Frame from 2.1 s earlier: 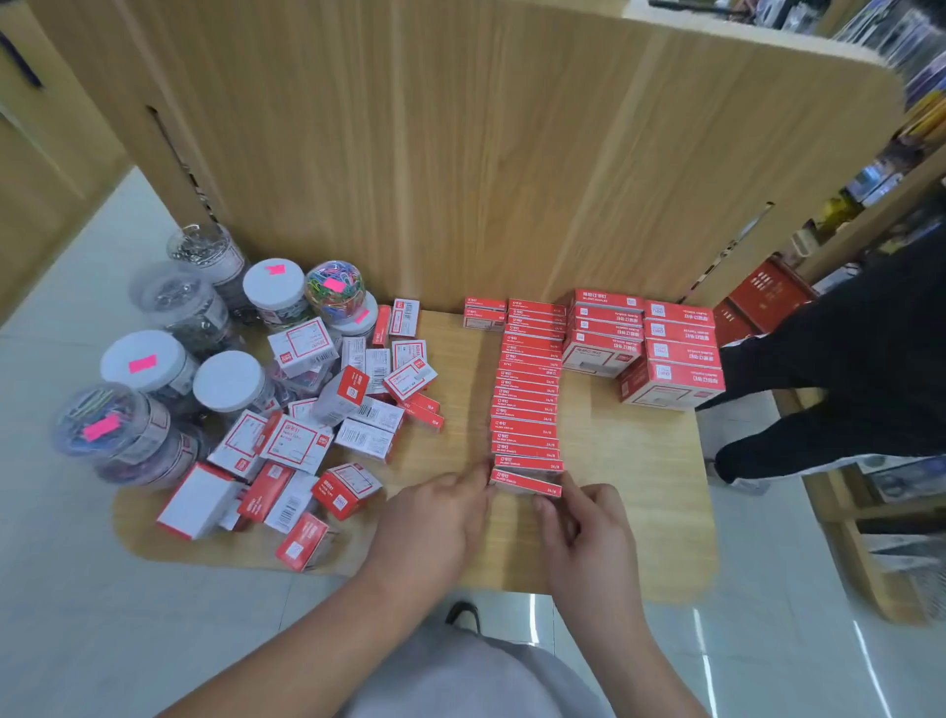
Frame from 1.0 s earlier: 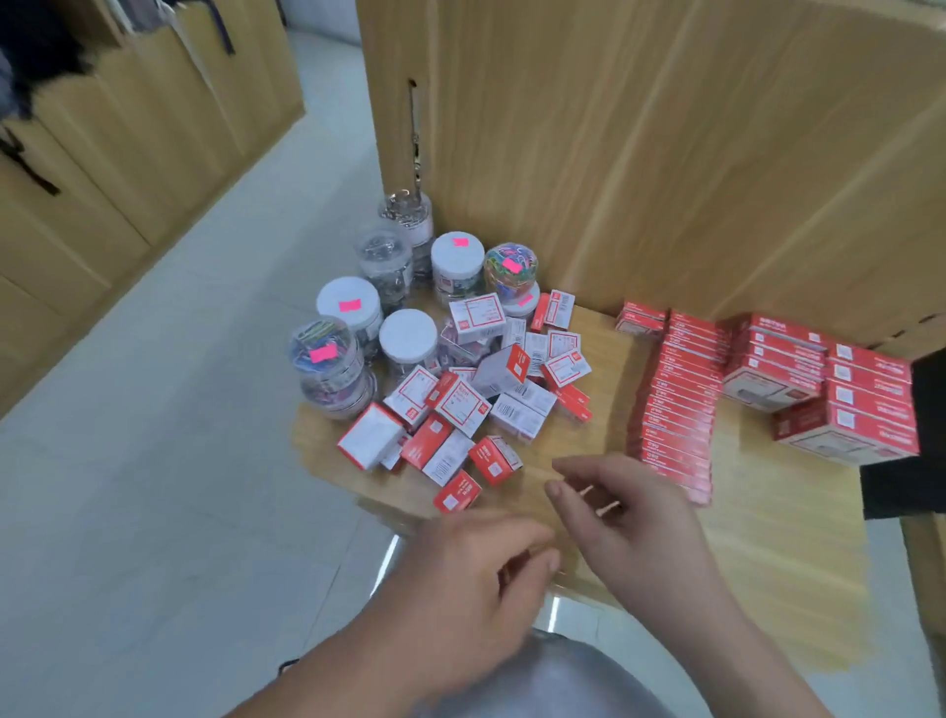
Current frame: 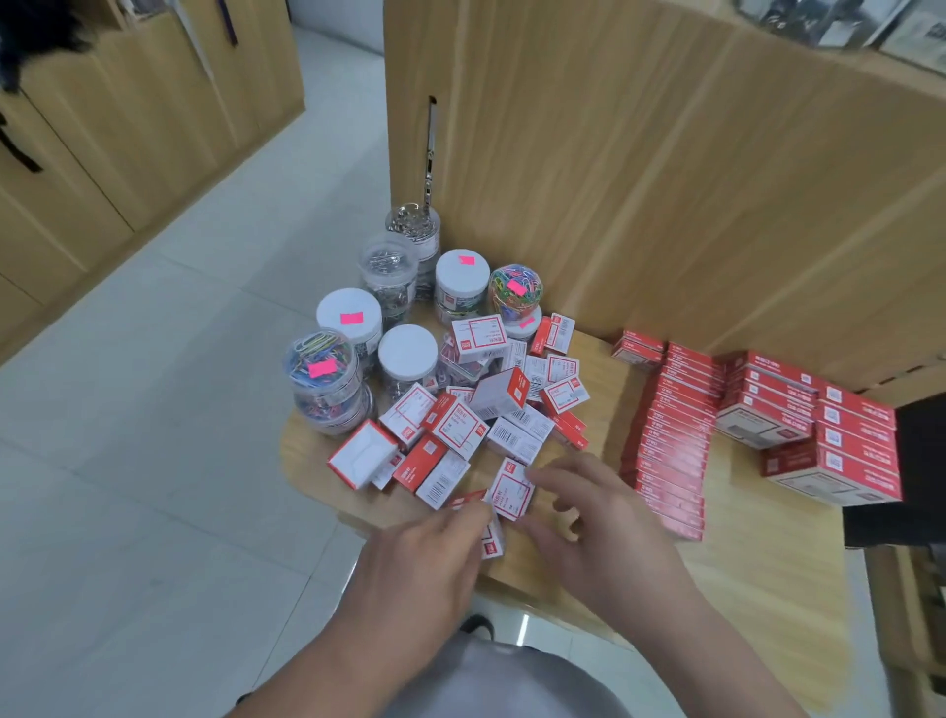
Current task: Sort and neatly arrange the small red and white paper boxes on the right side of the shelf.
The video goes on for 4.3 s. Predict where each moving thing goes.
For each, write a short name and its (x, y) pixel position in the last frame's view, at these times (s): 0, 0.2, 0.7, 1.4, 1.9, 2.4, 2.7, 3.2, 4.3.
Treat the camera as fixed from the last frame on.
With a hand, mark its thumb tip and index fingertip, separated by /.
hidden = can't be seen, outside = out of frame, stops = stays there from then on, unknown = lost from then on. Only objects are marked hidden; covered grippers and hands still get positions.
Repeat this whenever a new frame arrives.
thin red and white box: (565, 395) (565, 395) (563, 395) (615, 373) (654, 362) (628, 357) (632, 358) hidden hidden
thin red and white box: (571, 429) (571, 429) (571, 429) (572, 425) (597, 370) (589, 344) (589, 341) (614, 348) (638, 349)
left hand: (480, 544)/(478, 543) (498, 567)/(481, 560) (512, 485)/(501, 490) (591, 444)/(573, 411) (610, 380)/(609, 365) (596, 352)/(591, 326) (590, 345)/(592, 323) (611, 354)/(629, 323) (633, 361)/(653, 339)
right hand: (522, 520)/(522, 481) (519, 531)/(513, 497) (577, 417)/(575, 395) (631, 377)/(625, 361) (680, 363)/(669, 349) (638, 365)/(646, 368) (640, 368)/(641, 368) (643, 333)/(632, 325) (697, 343)/(693, 347)

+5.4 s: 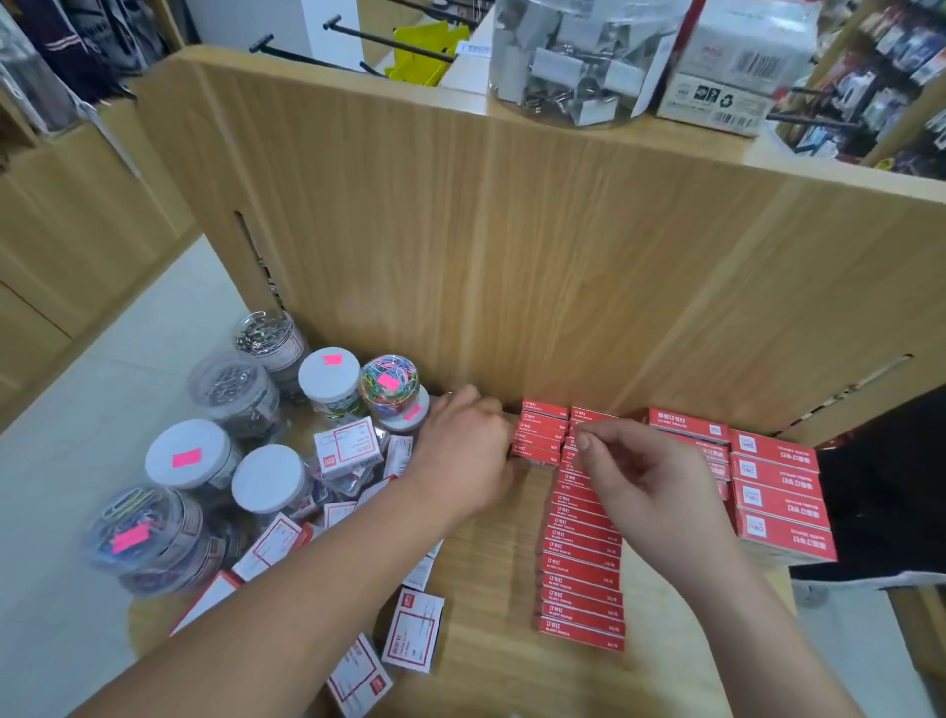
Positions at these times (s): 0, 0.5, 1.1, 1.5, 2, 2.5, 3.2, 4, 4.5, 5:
thin red and white box: (457, 412) (457, 412) (457, 412) (451, 407) (534, 404) (602, 427) (547, 438) (536, 448) (525, 458) (523, 454)
thin red and white box: (434, 421) (434, 421) (434, 421) hidden hidden hidden (475, 443) (486, 451) (494, 475) (523, 471)
left hand: (533, 456)/(512, 438) (334, 504)/(338, 495) (308, 641)/(309, 586) (308, 586)/(316, 546) (462, 438)/(452, 439) (509, 426)/(513, 421) (500, 474)/(481, 397) (473, 450)/(482, 406) (505, 475)/(514, 423) (512, 481)/(528, 433)
right hand: (585, 443)/(574, 443) (421, 531)/(426, 525) (377, 520)/(395, 483) (406, 420)/(427, 408) (538, 414)/(540, 373) (610, 441)/(611, 399) (562, 447)/(558, 407) (557, 460)/(550, 422) (531, 483)/(526, 436) (541, 483)/(537, 444)

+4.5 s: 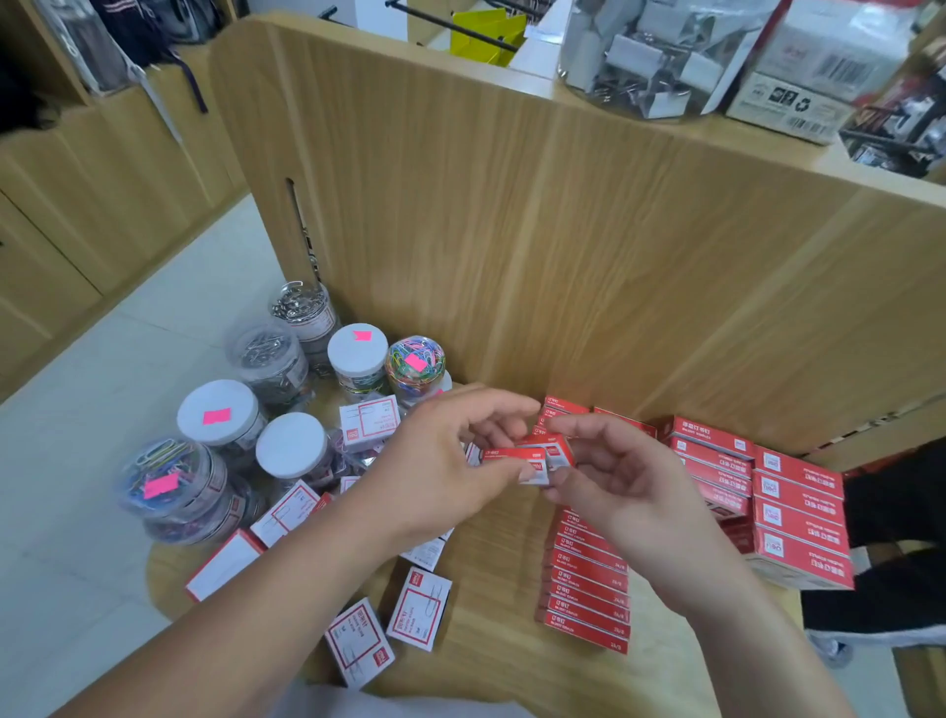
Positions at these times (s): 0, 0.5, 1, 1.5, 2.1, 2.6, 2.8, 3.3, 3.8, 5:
thin red and white box: (516, 463) (545, 463) (543, 480) (545, 474) stops
small red and white box: (393, 481) (393, 481) (393, 481) (393, 481) (393, 481) (393, 481) (393, 481) (393, 481) (395, 482) (414, 482)
left hand: (526, 465)/(541, 414) (532, 471)/(553, 426) (527, 474)/(545, 456) (542, 471)/(517, 458) (536, 475)/(515, 471) (539, 477)/(518, 461) (462, 450)/(470, 433) (349, 548)/(356, 527) (366, 489)/(371, 475) (398, 495)/(413, 474)
right hand: (552, 475)/(551, 429) (562, 477)/(561, 437) (612, 455)/(605, 442) (607, 465)/(600, 457) (604, 477)/(596, 470) (577, 469)/(572, 461) (543, 483)/(537, 475) (470, 486)/(475, 458) (458, 479)/(473, 424) (500, 459)/(498, 450)

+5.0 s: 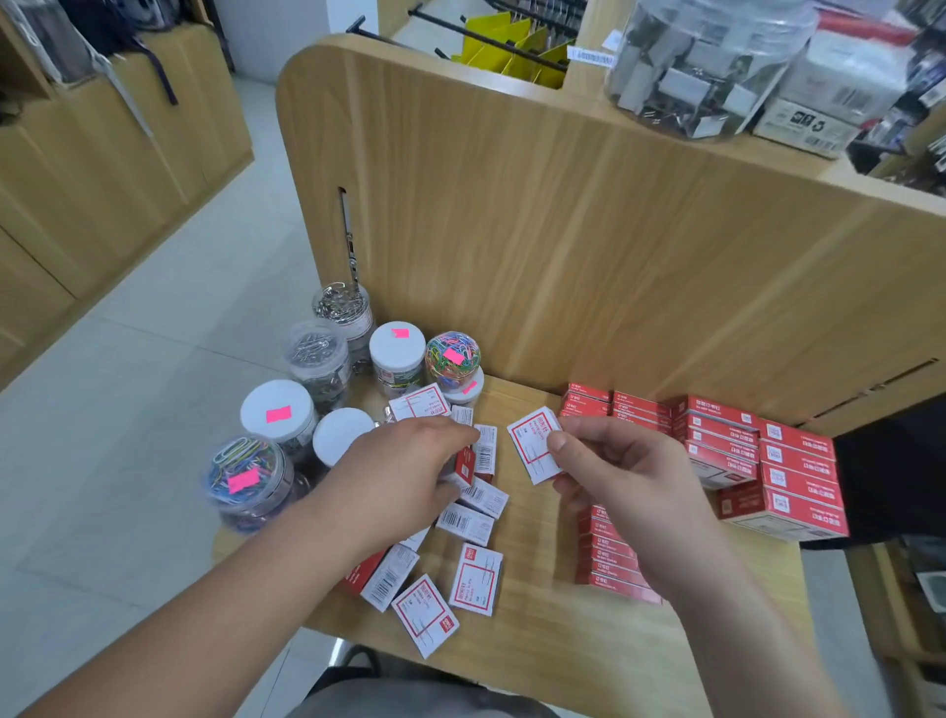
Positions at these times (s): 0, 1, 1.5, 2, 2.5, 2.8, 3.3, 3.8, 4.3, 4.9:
small red and white box: (538, 444) (526, 442) (522, 457) (543, 420) (550, 386) stops
small red and white box: (460, 468) (465, 445) (482, 466) (537, 446) (540, 404) (541, 408) (546, 405) (535, 404) stops
small red and white box: (483, 497) (483, 497) (483, 497) (483, 497) (483, 497) (483, 497) (483, 497) (482, 492) (508, 484) (523, 460)
left hand: (453, 479)/(464, 459) (451, 471)/(452, 405) (496, 482)/(512, 412) (530, 471)/(548, 386) (536, 410)/(541, 385) (538, 415)/(518, 392) (537, 401)/(506, 394) (446, 488)/(450, 480) (442, 498)/(455, 466) (510, 472)/(533, 425)
right hand: (556, 440)/(551, 432) (539, 434)/(531, 423) (524, 434)/(516, 421) (539, 481)/(550, 397) (622, 405)/(620, 391) (622, 412)/(617, 400) (607, 419)/(603, 412) (497, 507)/(476, 471) (536, 492)/(521, 471) (527, 458)/(517, 438)

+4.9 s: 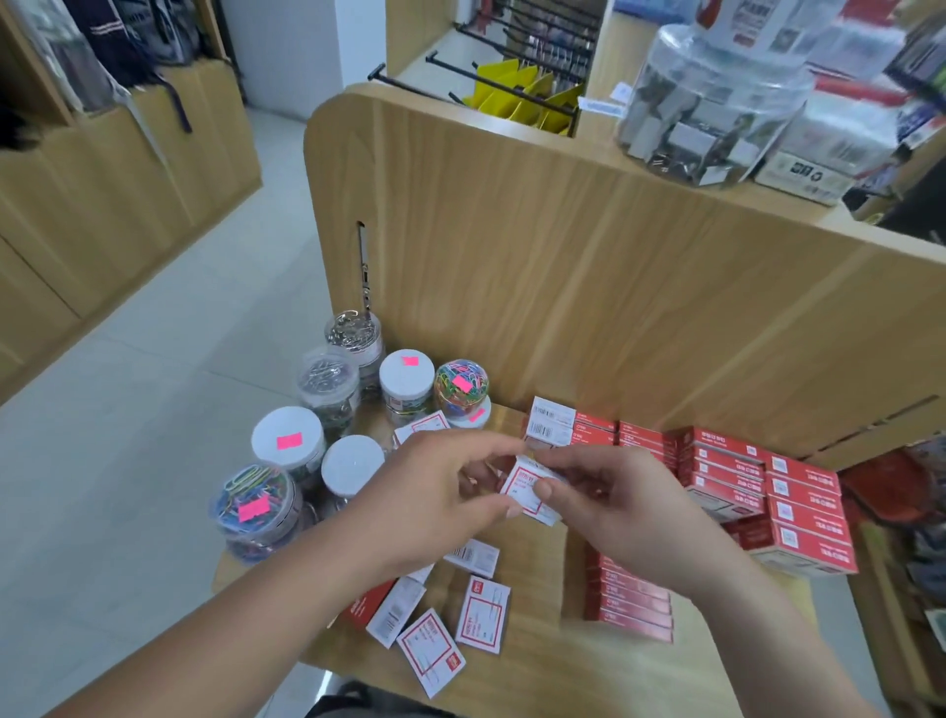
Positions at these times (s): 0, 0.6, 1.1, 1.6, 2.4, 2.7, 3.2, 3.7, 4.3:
small red and white box: (534, 490) (562, 433) (542, 447) (540, 455) hidden hidden (541, 451) stops
small red and white box: (511, 483) (519, 488) (489, 455) (496, 461) (508, 462) (521, 475) (537, 478) (534, 474) hidden
small red and white box: (473, 557) (473, 557) (473, 557) (473, 557) (473, 557) (473, 557) (473, 557) (481, 552) (493, 497)
left hand: (522, 502)/(546, 456) (524, 497)/(517, 473) (488, 460)/(485, 427) (484, 474)/(495, 437) (492, 482)/(520, 420) (504, 482)/(530, 428) (457, 538)/(468, 508) (470, 550)/(478, 526) (469, 489)/(480, 468)
right hand: (538, 488)/(528, 468) (568, 430)/(569, 417) (533, 470)/(547, 446) (543, 427)/(544, 448) (519, 483)/(529, 428) (522, 495)/(521, 457) (544, 494)/(548, 458) (537, 496)/(542, 453) (527, 499)/(512, 470)

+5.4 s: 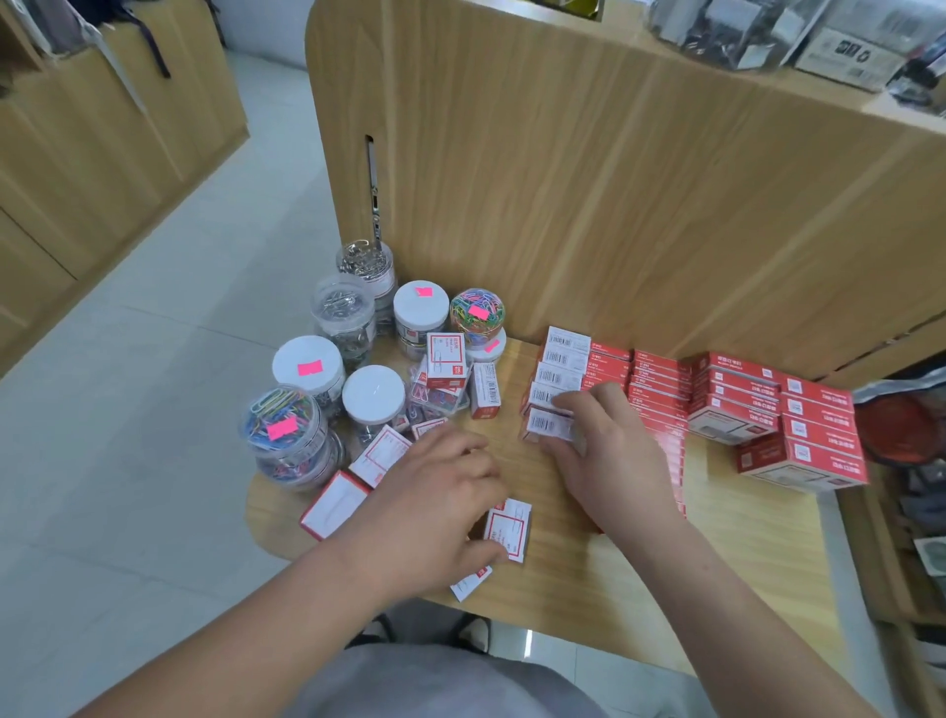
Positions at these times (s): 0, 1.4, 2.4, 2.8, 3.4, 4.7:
small red and white box: (470, 582) (470, 582) (470, 582) (470, 582) (455, 559) (542, 475)
small red and white box: (507, 530) (525, 439) (546, 450) stops
small red and white box: hidden hidden hidden (411, 524) (415, 543) hidden
left hand: (503, 560)/(495, 513) (503, 452)/(531, 413) (437, 496)/(457, 470) (423, 527)/(432, 490) (408, 574)/(412, 546) (464, 521)/(453, 472)
right hand: (546, 444)/(558, 405) (561, 449)/(542, 416) (556, 469)/(563, 438) (549, 461)/(554, 428) (438, 574)/(475, 561) (545, 495)/(548, 464)

